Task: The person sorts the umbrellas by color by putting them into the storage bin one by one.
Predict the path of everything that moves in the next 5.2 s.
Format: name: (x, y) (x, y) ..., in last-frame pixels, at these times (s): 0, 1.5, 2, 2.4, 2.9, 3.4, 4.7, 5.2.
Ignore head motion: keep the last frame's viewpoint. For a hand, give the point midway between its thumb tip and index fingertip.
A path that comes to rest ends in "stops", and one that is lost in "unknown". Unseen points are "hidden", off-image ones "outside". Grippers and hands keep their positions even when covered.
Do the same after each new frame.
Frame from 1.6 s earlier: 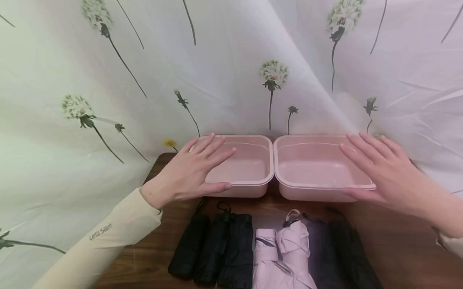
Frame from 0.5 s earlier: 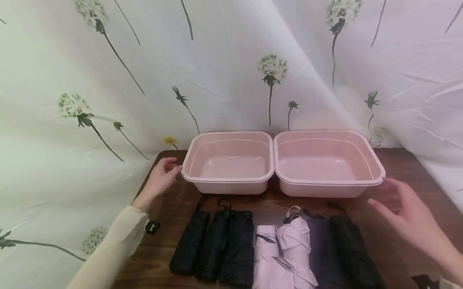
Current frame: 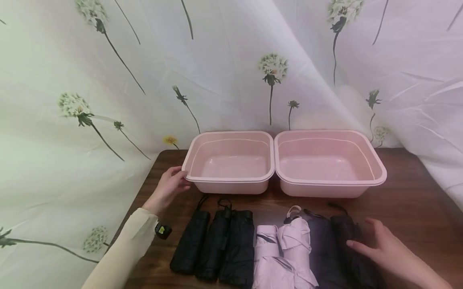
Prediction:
black folded umbrella: (352, 249) (353, 247) (362, 243) (369, 235) (355, 219) (330, 180) (265, 153) (260, 150)
right hand: (349, 228) (344, 233) (353, 228) (358, 219) (344, 199) (321, 165) (260, 138) (256, 137)

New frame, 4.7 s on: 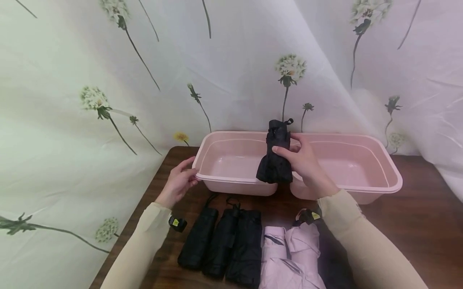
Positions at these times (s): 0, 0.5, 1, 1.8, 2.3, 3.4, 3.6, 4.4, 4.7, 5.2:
black folded umbrella: (277, 154) (272, 151) (269, 152) (245, 166) stops
right hand: (273, 140) (269, 138) (265, 139) (286, 137) (300, 142) (326, 224) (324, 232) (321, 238) stops

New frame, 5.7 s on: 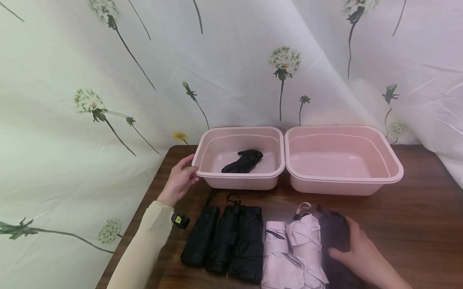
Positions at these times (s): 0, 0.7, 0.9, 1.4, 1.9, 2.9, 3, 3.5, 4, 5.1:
dark navy folded umbrella: (338, 245) (354, 231) (353, 222) (347, 194) (335, 173) (292, 147) (289, 146) (280, 148) (275, 144) (261, 160)
right hand: (329, 232) (343, 209) (343, 200) (340, 174) (328, 157) (284, 139) (282, 139) (273, 139) stops

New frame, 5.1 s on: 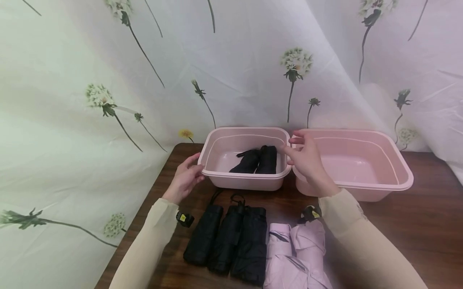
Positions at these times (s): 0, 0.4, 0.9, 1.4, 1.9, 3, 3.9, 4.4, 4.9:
right hand: (278, 139) (276, 140) (291, 145) (335, 157) (327, 197) (300, 239) (299, 240) (303, 241) (306, 241)

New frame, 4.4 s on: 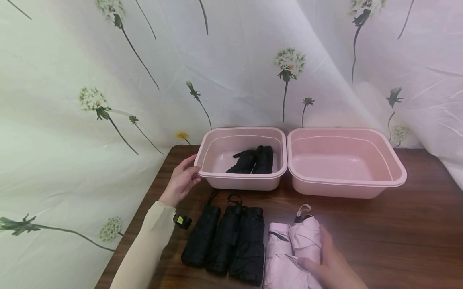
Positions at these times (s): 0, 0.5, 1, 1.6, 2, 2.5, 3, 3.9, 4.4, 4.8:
loosely wrapped pink umbrella: (307, 246) (309, 246) (319, 246) (326, 239) (336, 224) (349, 200) (352, 176) (347, 153) (337, 149) (332, 149)
right hand: (300, 240) (303, 240) (313, 238) (323, 229) (332, 215) (344, 196) (348, 175) (341, 150) (331, 147) (330, 144)

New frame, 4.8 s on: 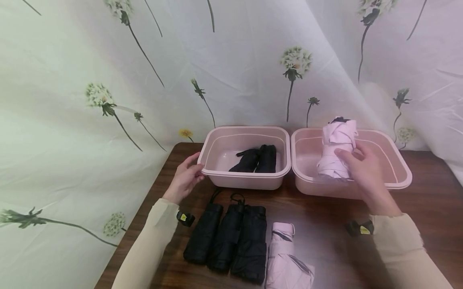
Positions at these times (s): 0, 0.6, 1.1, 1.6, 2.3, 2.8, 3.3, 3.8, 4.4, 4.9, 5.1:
loosely wrapped pink umbrella: (337, 149) (335, 147) (314, 161) stops
right hand: (334, 144) (334, 141) (331, 148) (328, 152) (299, 190) (279, 232) (270, 245) (268, 249) (275, 249) stops

